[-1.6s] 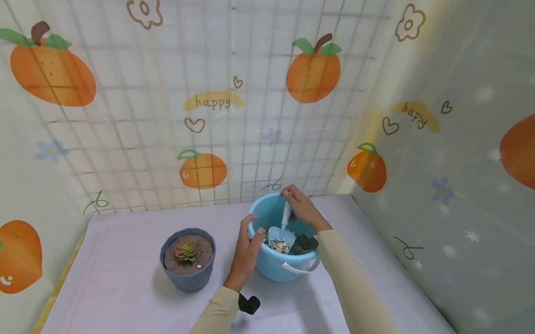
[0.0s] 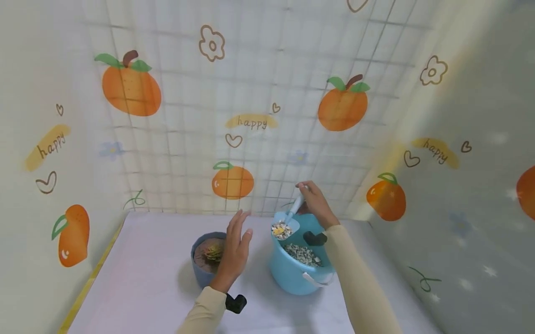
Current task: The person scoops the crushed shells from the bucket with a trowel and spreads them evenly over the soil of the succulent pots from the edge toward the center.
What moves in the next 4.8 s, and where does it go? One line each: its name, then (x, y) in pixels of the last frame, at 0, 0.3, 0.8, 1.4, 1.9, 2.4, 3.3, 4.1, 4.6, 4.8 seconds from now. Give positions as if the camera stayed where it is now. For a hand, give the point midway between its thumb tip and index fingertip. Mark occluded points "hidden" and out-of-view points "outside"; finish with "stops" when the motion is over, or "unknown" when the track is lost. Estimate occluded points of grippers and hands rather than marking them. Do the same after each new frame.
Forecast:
light blue plastic trowel: (288, 219) (263, 216) (244, 224) stops
blue-gray succulent pot: (210, 260) (210, 260) (210, 260) (210, 260) (218, 259) stops
left hand: (268, 217) (234, 217) (217, 224) (224, 236) (222, 241) (225, 245) (231, 253) (237, 255) (232, 248) (234, 250)
right hand: (313, 185) (287, 182) (270, 189) (266, 195) (264, 196) (263, 197) stops

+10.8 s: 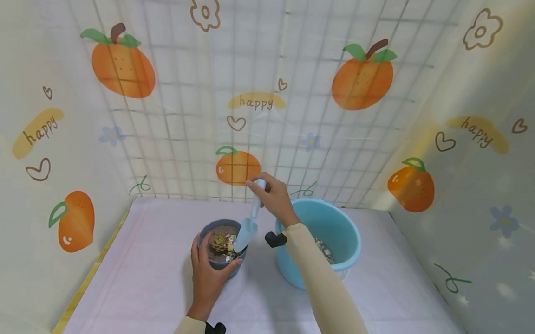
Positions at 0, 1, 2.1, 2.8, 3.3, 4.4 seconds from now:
light blue plastic trowel: (252, 220) (254, 215) (312, 216) (308, 224) (303, 227) (303, 242)
left hand: (244, 242) (247, 238) (317, 238) (315, 243) stops
right hand: (267, 182) (275, 178) (336, 185) (324, 202) (321, 209) (319, 216)

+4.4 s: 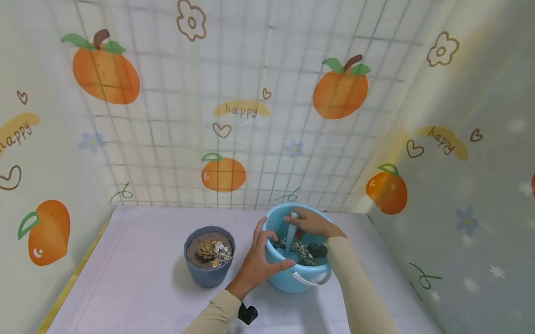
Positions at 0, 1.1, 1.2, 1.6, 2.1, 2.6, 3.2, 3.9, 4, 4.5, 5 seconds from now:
light blue plastic trowel: (288, 245) (294, 238) (294, 237) (295, 236) (298, 229) (290, 219) (255, 217) (239, 223) stops
left hand: (299, 246) (299, 246) (299, 246) (298, 239) (290, 237) (269, 229) (228, 225) (225, 241) (226, 243) (228, 245) (231, 246)
right hand: (303, 219) (308, 202) (309, 201) (311, 198) (319, 193) (315, 182) (279, 180) (269, 189) (268, 190) stops

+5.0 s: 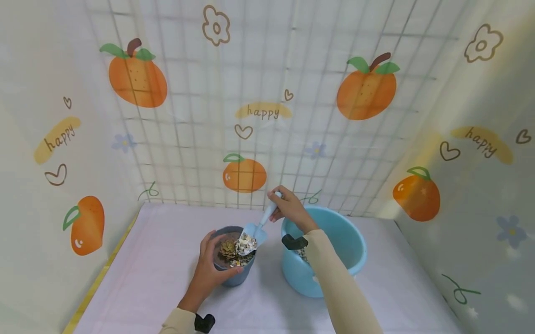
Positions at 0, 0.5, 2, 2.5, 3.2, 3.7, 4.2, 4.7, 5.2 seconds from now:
left hand: (251, 246) (255, 248) (258, 249) (260, 249) (261, 249) (257, 248) (258, 249) stops

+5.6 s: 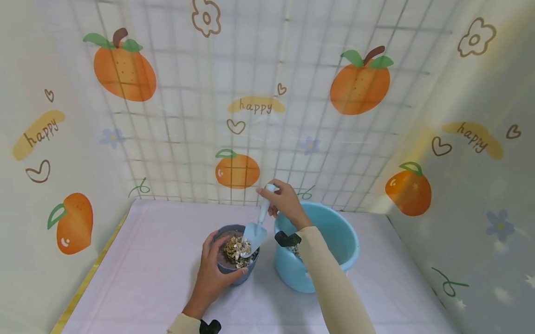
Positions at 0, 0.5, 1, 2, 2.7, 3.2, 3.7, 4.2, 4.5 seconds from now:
light blue plastic trowel: (259, 225) (259, 224) (259, 224) (259, 224) (285, 205) (319, 218) (311, 226) (303, 231) (301, 242)
left hand: (256, 248) (257, 248) (259, 248) (255, 247) (278, 234) (315, 247) unknown
right hand: (279, 192) (280, 191) (279, 191) (280, 191) (315, 174) (351, 189) (334, 200) (324, 211) (323, 217)

